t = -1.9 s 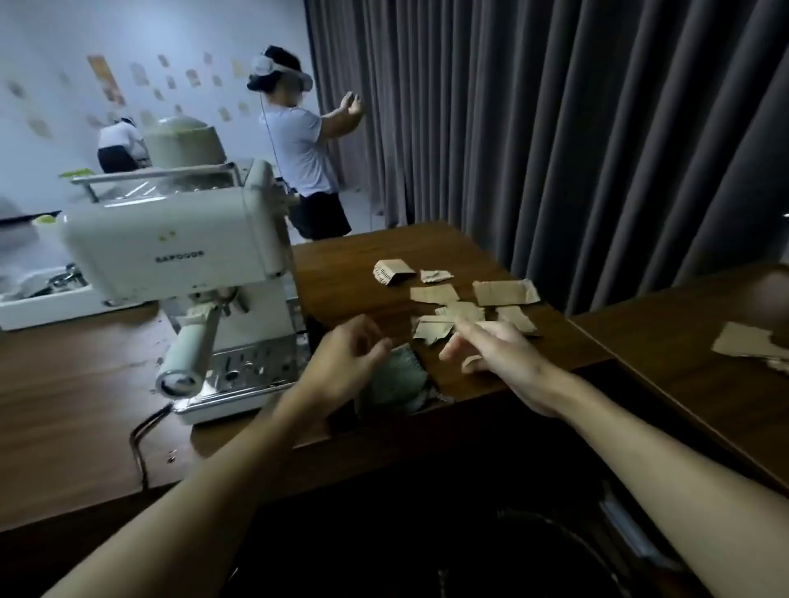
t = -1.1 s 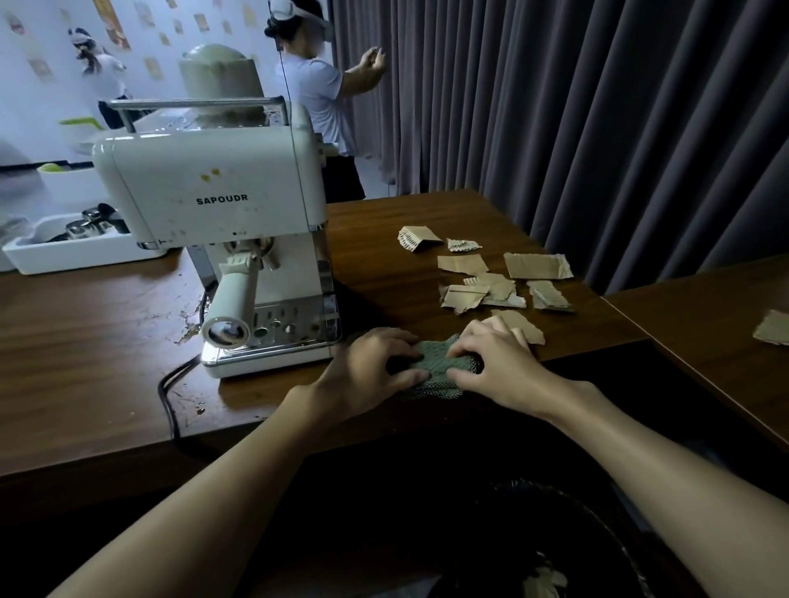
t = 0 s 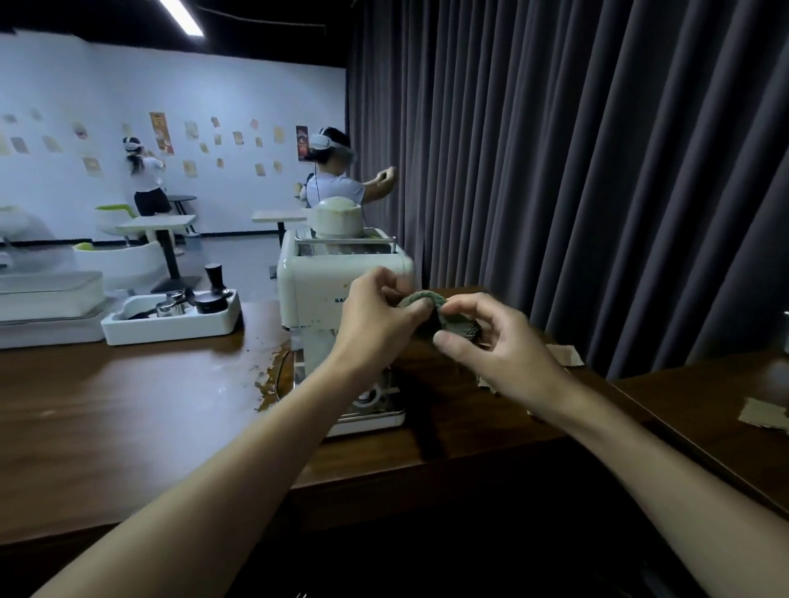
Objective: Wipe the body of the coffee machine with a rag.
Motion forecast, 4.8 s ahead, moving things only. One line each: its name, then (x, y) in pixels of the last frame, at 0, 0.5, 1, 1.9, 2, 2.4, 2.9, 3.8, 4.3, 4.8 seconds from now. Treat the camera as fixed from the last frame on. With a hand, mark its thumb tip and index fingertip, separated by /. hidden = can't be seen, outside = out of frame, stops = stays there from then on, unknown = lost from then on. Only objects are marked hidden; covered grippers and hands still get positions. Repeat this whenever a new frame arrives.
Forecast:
green rag: (441, 316) (410, 268) (369, 274) (301, 279) (308, 278) (387, 278) (297, 300) (311, 308) (348, 313) (322, 306)
left hand: (434, 300)/(415, 296) (327, 276)/(332, 241) (308, 253)/(320, 223) (287, 232)/(324, 237) (287, 231)/(323, 236) (312, 261)/(322, 235) (294, 257)/(322, 234) stops
right hand: (431, 334)/(436, 311) (407, 285)/(410, 251) (368, 287)/(377, 267) (300, 298)/(303, 283) (312, 296)/(314, 284) (383, 287)/(391, 273) (296, 317)/(300, 302) (306, 321)/(310, 306) (351, 323)/(350, 311) (324, 319)/(325, 308)

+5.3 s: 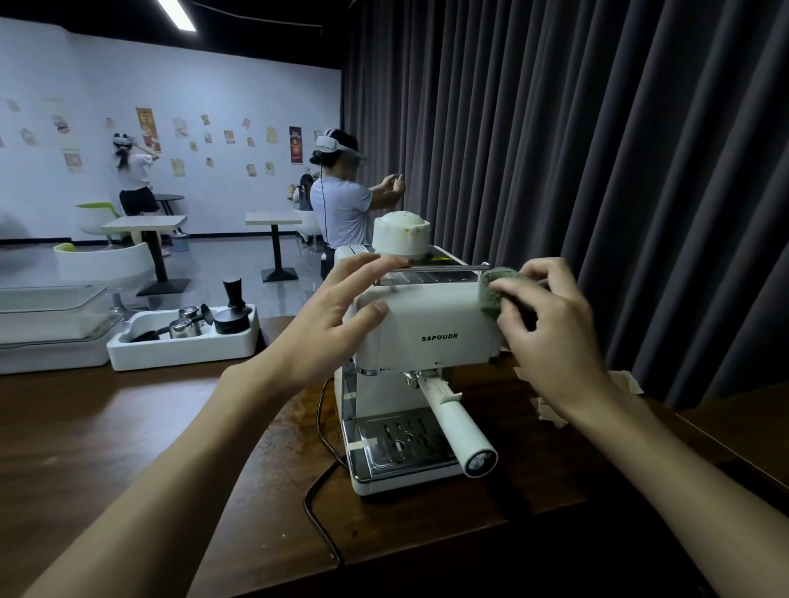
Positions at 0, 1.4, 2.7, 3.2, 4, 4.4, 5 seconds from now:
green rag: (503, 293) (478, 321) (430, 346) (467, 306) (509, 288) stops
white coffee machine: (412, 358) (411, 356) (416, 358) (416, 357) (417, 355) (424, 357) (438, 364)
left hand: (386, 299)/(411, 256) (372, 321)/(388, 266) (385, 302)/(391, 267) (383, 302)/(393, 268) (403, 292)/(417, 240) (432, 303)/(432, 255) (460, 281)/(450, 259)
right hand: (508, 300)/(499, 281) (467, 336)/(471, 313) (427, 364)/(420, 337) (464, 320)/(457, 293) (506, 299)/(496, 252) (504, 298)/(478, 252) (509, 300)/(492, 263)

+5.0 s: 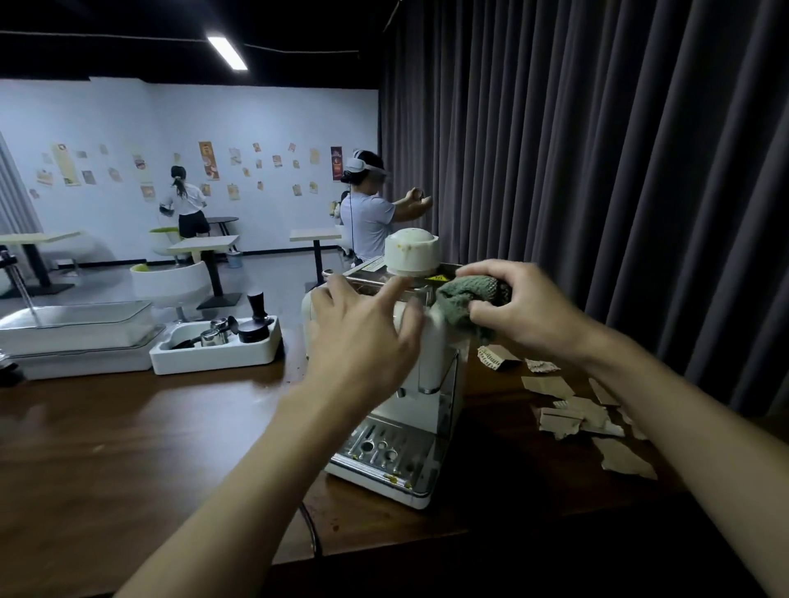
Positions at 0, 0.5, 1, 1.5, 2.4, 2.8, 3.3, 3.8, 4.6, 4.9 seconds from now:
green rag: (469, 301) (508, 309) (495, 310) (484, 299) (366, 322) (390, 318) (425, 301) (484, 308) (449, 373) (383, 342)
white coffee machine: (397, 370) (407, 360) (408, 354) (409, 354) (394, 355) (393, 356) (397, 356) stops
left hand: (413, 293)/(411, 272) (409, 295)/(394, 287) (389, 302)/(374, 268) (352, 284)/(366, 261) (341, 285)/(360, 261) (348, 288)/(362, 266) stops
right hand: (466, 309)/(451, 274) (503, 314)/(493, 295) (493, 311)/(481, 295) (479, 306)/(481, 272) (364, 330)/(371, 303) (387, 323)/(394, 301) (425, 311)/(425, 284) (483, 306)/(485, 283) (434, 373)/(453, 362) (373, 358)/(383, 326)

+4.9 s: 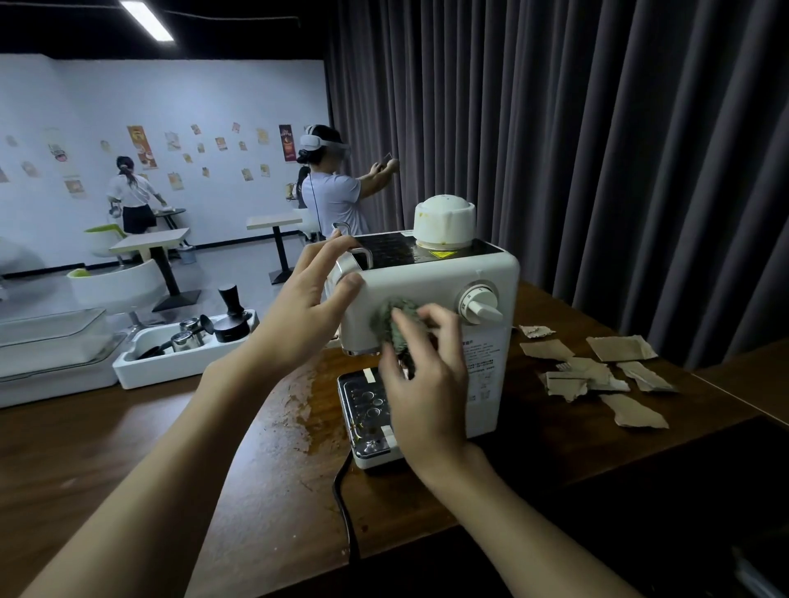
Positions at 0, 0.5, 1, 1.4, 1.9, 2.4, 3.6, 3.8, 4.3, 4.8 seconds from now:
green rag: (399, 324) (397, 314) (418, 322) (489, 347) (483, 371) (481, 395) (404, 457) (359, 467) (469, 438) (487, 425)
left hand: (364, 269)/(370, 237) (363, 267)/(370, 231) (360, 264)/(369, 238) (394, 279)/(365, 239) (394, 284)/(366, 241) stops
right hand: (389, 343)/(397, 307) (389, 330)/(396, 294) (408, 325)/(418, 305) (485, 350)/(493, 335) (478, 373)/(486, 356) (479, 397)/(487, 381) (402, 457)/(406, 437) (353, 472)/(359, 450) (463, 443)/(475, 419) (481, 431)/(502, 406)

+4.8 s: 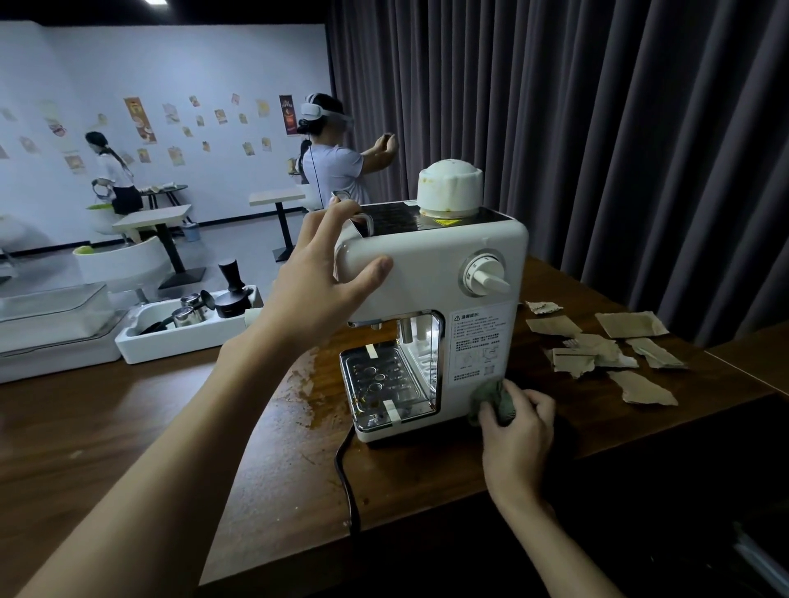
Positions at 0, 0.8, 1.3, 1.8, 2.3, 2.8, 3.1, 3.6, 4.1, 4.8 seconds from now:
green rag: (491, 401) (474, 384) (494, 347) (486, 319) (521, 283) (473, 247) (417, 298) (387, 289) (458, 252) (550, 229)
left hand: (391, 256)/(360, 204) (390, 257)/(360, 204) (388, 258)/(361, 206) (389, 258)/(360, 204) (390, 257)/(360, 203) (388, 258)/(361, 204) (373, 255)/(362, 203) (331, 221)/(363, 200) (396, 216)/(373, 221) (414, 221)/(384, 227)
right hand: (485, 407)/(506, 382) (464, 385)/(471, 358) (490, 346)/(498, 321) (478, 317)/(499, 297) (518, 290)/(530, 254) (476, 259)/(465, 222) (419, 330)/(416, 289) (397, 313)/(380, 272) (456, 275)/(437, 237) (539, 235)/(542, 181)

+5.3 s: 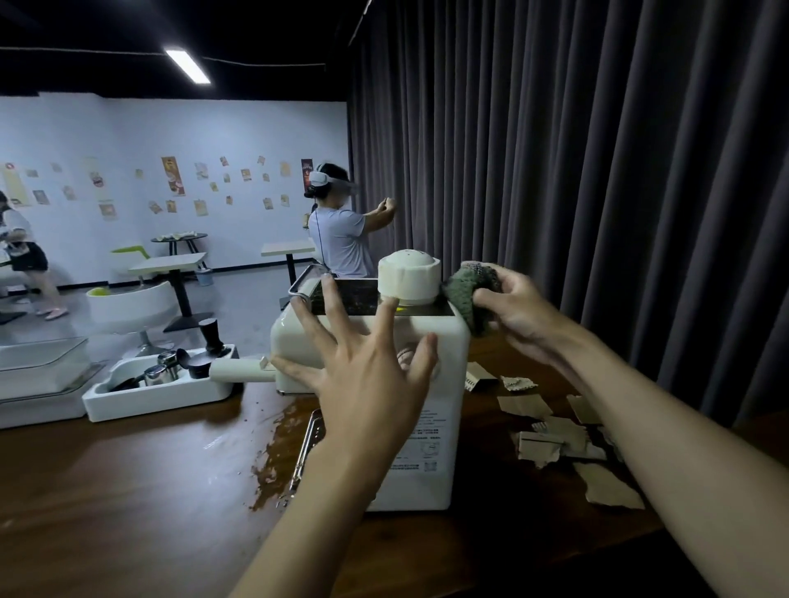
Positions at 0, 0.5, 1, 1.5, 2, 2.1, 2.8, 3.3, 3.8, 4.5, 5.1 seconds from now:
green rag: (470, 292) (465, 293) (449, 334) (438, 328) (421, 343) (423, 346) (416, 371) (407, 357) (396, 363) (406, 362) (383, 366)
white coffee machine: (376, 382) (381, 379) (382, 394) (354, 404) (344, 407) (345, 405) (340, 408) stops
left hand: (433, 335)/(403, 301) (469, 353)/(420, 319) (345, 373)/(337, 322) (309, 367)/(303, 321) (297, 332)/(303, 335) (296, 332)/(300, 337) (298, 340)/(304, 339) (299, 341)/(303, 337) stops
right hand: (468, 299)/(459, 274) (466, 303)/(435, 283) (436, 342)/(427, 310) (434, 330)/(446, 303) (414, 351)/(418, 332) (412, 359)/(430, 330) (410, 357)/(412, 337) (402, 376)/(409, 354) (379, 369)/(408, 341) (404, 371)/(413, 336) (369, 367)/(396, 340)

